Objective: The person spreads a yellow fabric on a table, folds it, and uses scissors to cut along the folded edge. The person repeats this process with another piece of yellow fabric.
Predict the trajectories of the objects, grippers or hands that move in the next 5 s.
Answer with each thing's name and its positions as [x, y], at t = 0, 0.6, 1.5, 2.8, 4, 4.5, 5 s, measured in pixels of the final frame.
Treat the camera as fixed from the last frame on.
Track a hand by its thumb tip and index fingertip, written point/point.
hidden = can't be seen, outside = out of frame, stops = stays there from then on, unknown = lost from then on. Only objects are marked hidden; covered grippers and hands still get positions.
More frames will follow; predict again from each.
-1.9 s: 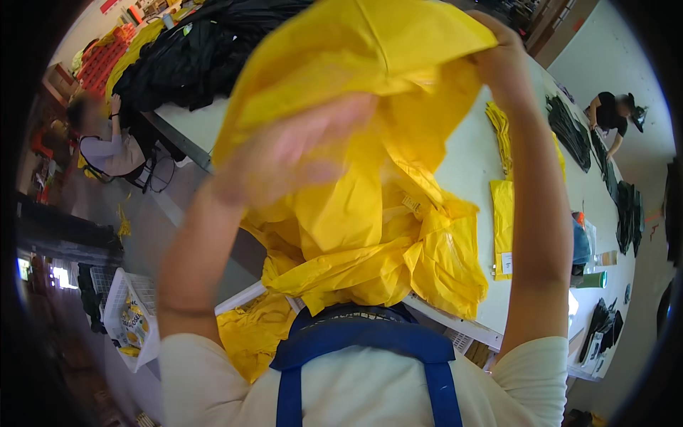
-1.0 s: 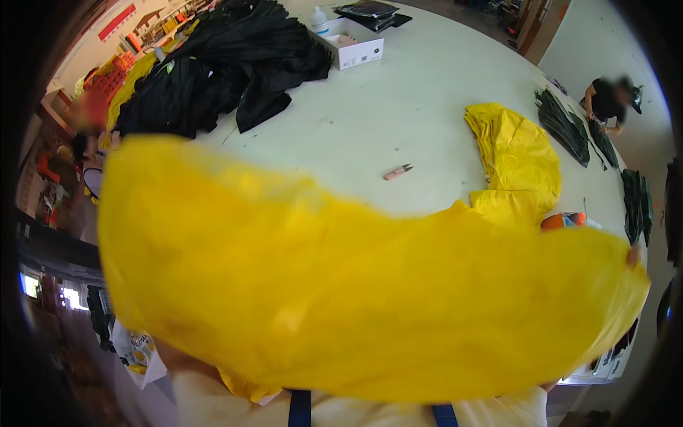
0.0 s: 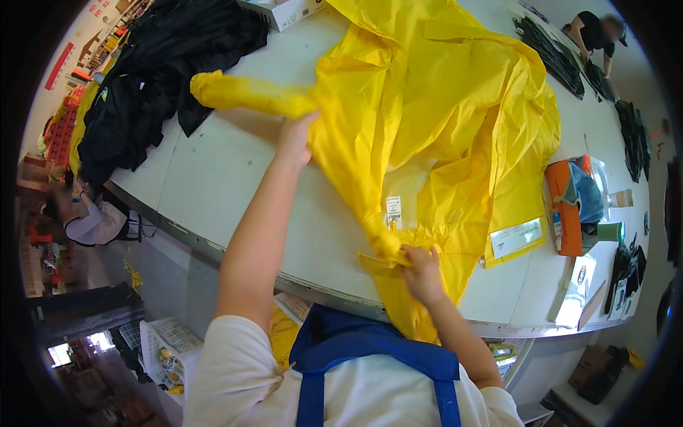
yellow hooded rain jacket: [422, 139] [449, 136] [420, 129] [391, 187] [407, 189] [412, 203] [410, 203]
left hand: [320, 110]/[316, 96] [354, 147]/[344, 130] [339, 226]/[319, 202] [328, 276]/[351, 263] [320, 315]/[320, 300] [329, 276]/[317, 275] [324, 266]/[321, 255]
right hand: [402, 268]/[404, 249] [520, 199]/[510, 183] [426, 239]/[442, 215] [402, 276]/[412, 244] [470, 299]/[469, 292] [427, 300]/[437, 276] [390, 329]/[397, 321]

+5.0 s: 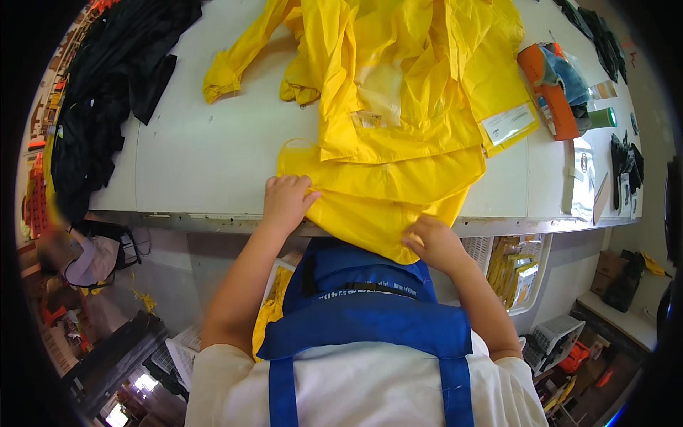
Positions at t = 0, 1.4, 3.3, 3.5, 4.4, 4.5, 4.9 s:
small pink thread snips: hidden [475, 190] [403, 148] [398, 144] [409, 168] stops
left hand: [314, 196]/[307, 185] [393, 205]/[403, 170] [376, 155]/[373, 151] [379, 155]/[375, 153] [382, 175]/[388, 166] stops
right hand: [404, 245]/[408, 234] [461, 186]/[463, 182] [406, 166]/[407, 154] [400, 161]/[403, 148] [410, 182]/[406, 177] stops

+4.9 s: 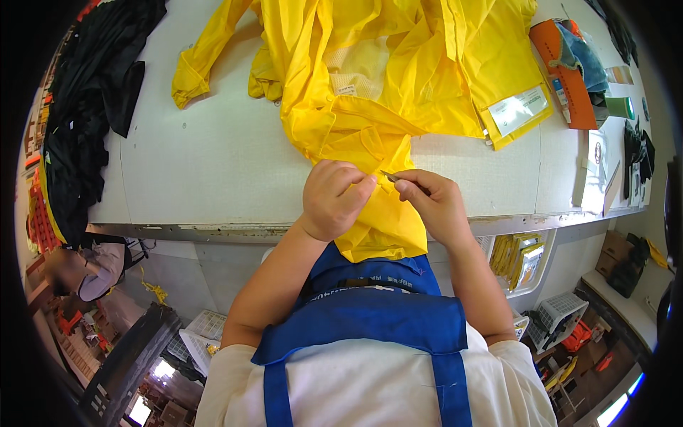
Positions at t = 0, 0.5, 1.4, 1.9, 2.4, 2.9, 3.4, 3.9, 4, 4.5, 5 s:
yellow hooded rain jacket: [368, 91] [365, 85] [362, 59] [365, 48] [365, 41] [363, 38] [364, 36] [362, 22] [363, 22] [365, 27] [367, 41]
small pink thread snips: [396, 179] [482, 170] stops
left hand: [369, 188]/[375, 181] [336, 163]/[341, 146] [365, 212]/[363, 189] [355, 167]/[350, 158] [355, 162]/[353, 149] [353, 143]/[349, 135] [340, 133]/[339, 124] [341, 136]/[341, 123] [343, 140]/[343, 126] [390, 148]/[392, 137] [420, 153]/[416, 146]
right hand: [396, 187]/[395, 179] [449, 202]/[451, 174] [388, 188]/[396, 165] [377, 184]/[374, 169] [400, 125]/[404, 117] [380, 154]/[382, 143] [392, 143]/[391, 129] [400, 133]/[401, 118] [402, 144]/[403, 125] [404, 142]/[401, 125] [440, 151]/[439, 140]

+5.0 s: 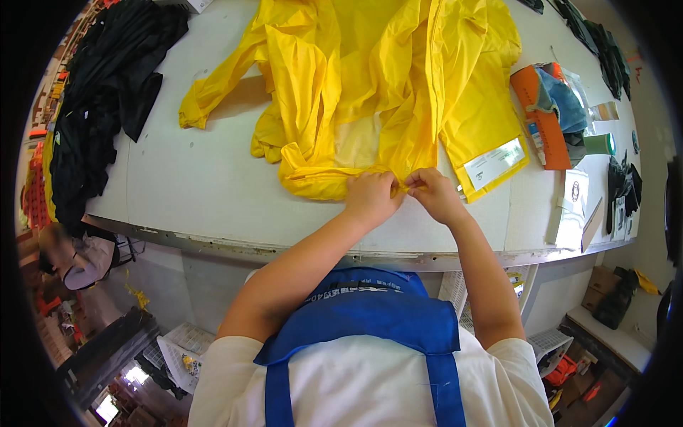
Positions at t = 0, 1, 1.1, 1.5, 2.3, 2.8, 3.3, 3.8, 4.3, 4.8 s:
yellow hooded rain jacket: [357, 91] [355, 91] [355, 90] [356, 89] [360, 92] [367, 83] [382, 90] [388, 89] [393, 87] [398, 86]
small pink thread snips: [452, 212] [452, 212] [452, 212] [452, 212] [452, 212] [452, 212] [452, 212] [452, 212] [452, 212] [464, 175]
left hand: [395, 194]/[392, 187] [381, 188]/[377, 188] [380, 188]/[375, 187] [384, 189]/[378, 189] [356, 179]/[353, 177] [312, 145]/[308, 133] [388, 180]/[392, 167] [356, 127]/[351, 121] unknown
right hand: [412, 192]/[412, 183] [396, 191]/[400, 187] [396, 193]/[399, 189] [392, 191]/[397, 190] [408, 192]/[410, 189] [454, 165]/[455, 160] [437, 152]/[444, 133] [410, 184]/[419, 168] [464, 199]/[471, 190] [459, 184]/[469, 156]

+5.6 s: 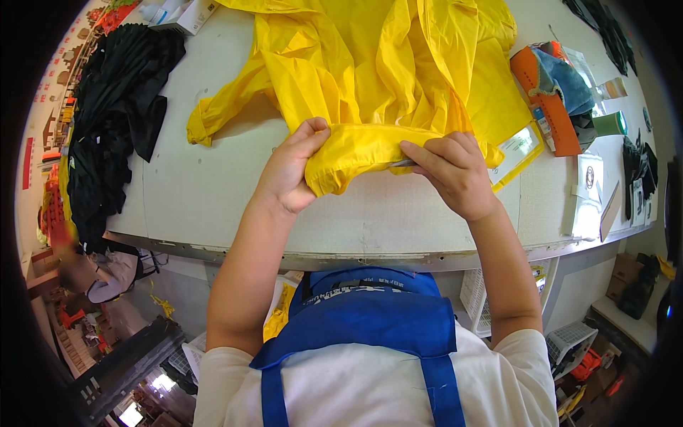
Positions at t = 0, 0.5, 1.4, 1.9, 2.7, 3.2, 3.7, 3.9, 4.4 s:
yellow hooded rain jacket: [374, 85] [364, 88] [338, 129] [328, 137] [339, 104] [291, 144] [270, 156] [279, 162] [271, 158]
small pink thread snips: [404, 163] [470, 167] [510, 171] [490, 156] [423, 118] [381, 132] [339, 147] [355, 148] hidden
left hand: [323, 130]/[326, 123] [406, 239]/[409, 234] [322, 206]/[324, 193] [315, 226]/[316, 214] [366, 36]/[378, 44] [230, 172]/[209, 164] [223, 203]/[219, 189] [205, 183]/[214, 163] [287, 219]/[285, 216]
right hand: [421, 171]/[410, 144] [493, 146]/[509, 130] [520, 176]/[527, 160] [517, 143]/[525, 138] [429, 145]/[425, 134] [324, 164]/[335, 151] [336, 155]/[338, 159] [354, 153]/[361, 163] [484, 129]/[487, 116]

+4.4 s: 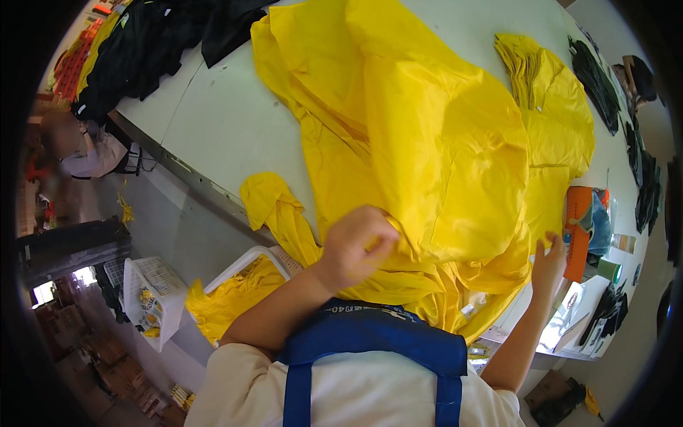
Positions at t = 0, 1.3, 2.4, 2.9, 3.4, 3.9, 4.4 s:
yellow hooded rain jacket: [406, 171] [374, 173] [352, 134] [409, 135] [384, 117] [362, 163] [354, 181]
left hand: [387, 234]/[391, 233] [348, 143]/[363, 97] [399, 191]/[395, 175] [326, 117]/[320, 95] [323, 116]/[328, 109] [320, 207]/[306, 188] [321, 216]/[311, 185]
right hand: [542, 237]/[547, 229] [536, 175]/[551, 173] [398, 177]/[376, 137] [629, 124]/[624, 116] [391, 158]/[387, 150] [341, 236]/[333, 228] [336, 222]/[333, 216]

